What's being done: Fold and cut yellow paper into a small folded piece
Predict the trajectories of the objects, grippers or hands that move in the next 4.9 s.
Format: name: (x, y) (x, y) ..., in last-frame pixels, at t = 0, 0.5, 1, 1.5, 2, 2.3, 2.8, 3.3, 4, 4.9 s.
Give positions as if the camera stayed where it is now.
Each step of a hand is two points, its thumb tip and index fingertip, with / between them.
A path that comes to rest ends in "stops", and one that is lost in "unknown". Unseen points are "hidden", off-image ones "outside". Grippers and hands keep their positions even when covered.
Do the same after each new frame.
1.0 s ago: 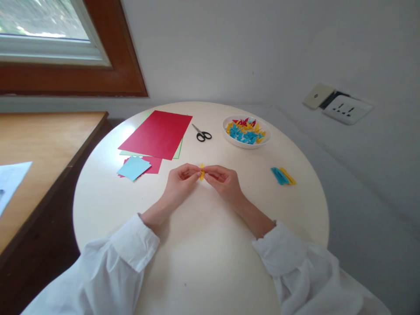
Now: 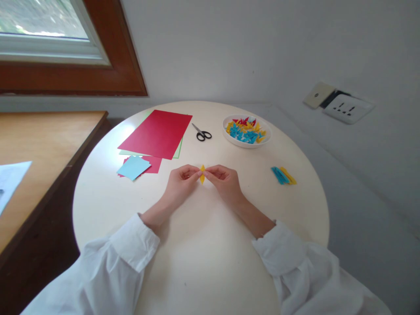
right hand: (203, 173)/(204, 173) (202, 173)/(207, 173) (202, 174)/(209, 172) (201, 175)/(205, 173) (200, 177)/(201, 180) (199, 178)/(199, 179) (199, 179)/(200, 181) (201, 177)/(202, 179) (204, 176)/(204, 176) (204, 173)/(202, 172)

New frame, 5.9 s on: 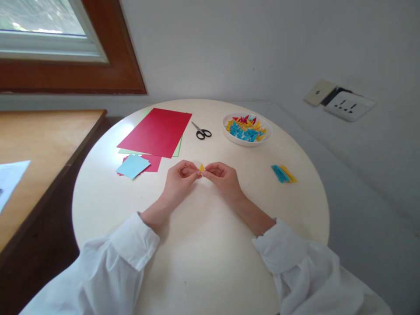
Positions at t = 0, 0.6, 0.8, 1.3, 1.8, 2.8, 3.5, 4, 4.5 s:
right hand: (201, 173)/(206, 170) (201, 173)/(202, 173) (201, 174)/(201, 173) (202, 174)/(202, 178) (201, 174)/(201, 177) (204, 173)/(202, 172) (204, 172)/(201, 172) (204, 173)/(200, 174) (203, 172)/(208, 171)

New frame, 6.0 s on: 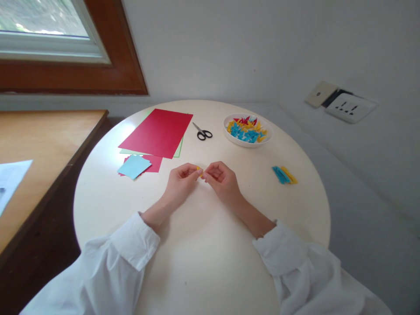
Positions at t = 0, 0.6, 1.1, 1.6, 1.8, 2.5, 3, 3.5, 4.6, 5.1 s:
left hand: (202, 172)/(201, 174) (201, 175)/(208, 168) (206, 176)/(207, 174) (205, 173)/(206, 175) (205, 174)/(205, 175) (206, 177)/(206, 181) stops
right hand: (202, 174)/(208, 173) (203, 176)/(203, 183) (207, 173)/(209, 184) (208, 173)/(212, 174) (206, 175)/(211, 173) (208, 177)/(204, 169) (207, 176)/(202, 170) (207, 177)/(204, 173) (207, 175)/(207, 176) (209, 174)/(207, 177)

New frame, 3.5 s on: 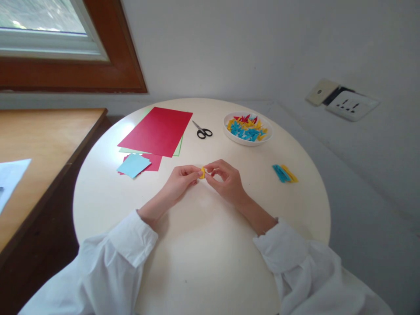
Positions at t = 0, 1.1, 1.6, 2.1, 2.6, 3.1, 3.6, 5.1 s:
left hand: (205, 174)/(204, 178) (204, 174)/(203, 179) (204, 174)/(204, 178) (205, 172)/(205, 174) (202, 171)/(203, 172) (201, 170)/(202, 172) (200, 171)/(201, 173) (198, 164)/(199, 169)

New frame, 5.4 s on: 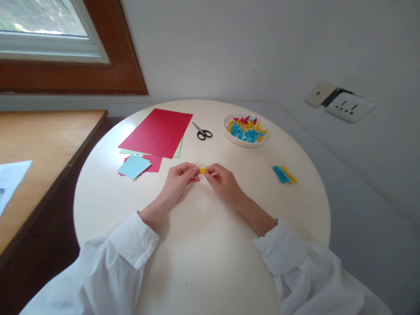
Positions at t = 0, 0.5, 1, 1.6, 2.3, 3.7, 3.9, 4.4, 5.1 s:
left hand: (200, 168)/(200, 173) (200, 169)/(200, 173) (206, 173)/(205, 174) (205, 176)/(206, 176) (203, 174)/(203, 176) (202, 174)/(199, 180) (204, 174)/(198, 186) (205, 181)/(202, 189) (203, 179)/(195, 187)
right hand: (206, 174)/(205, 176) (206, 173)/(205, 174) (206, 173)/(202, 168) (207, 174)/(201, 167) (205, 173)/(202, 173) (209, 176)/(211, 182) stops

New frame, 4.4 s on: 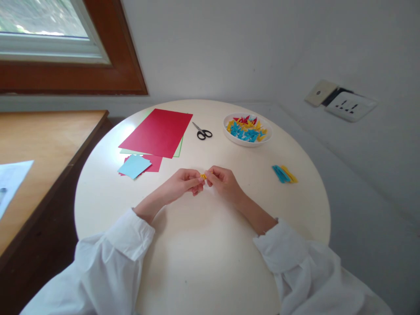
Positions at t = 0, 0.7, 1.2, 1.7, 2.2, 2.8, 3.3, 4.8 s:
small folded yellow paper: (203, 177) (203, 175) (203, 176) (203, 176) (205, 171) (204, 164) (208, 170) (250, 154)
left hand: (204, 180)/(202, 188) (202, 178)/(195, 186) (201, 175)/(197, 185) (201, 179)/(194, 186) (199, 172)/(195, 182) (201, 166)/(196, 178) (205, 171)/(203, 179) (176, 151)/(163, 136)
right hand: (205, 174)/(210, 184) (207, 174)/(208, 184) (207, 174)/(209, 186) (209, 175)/(209, 187) (213, 163)/(215, 175) (206, 172)/(208, 170) (213, 168)/(212, 169) (261, 150)/(259, 150)

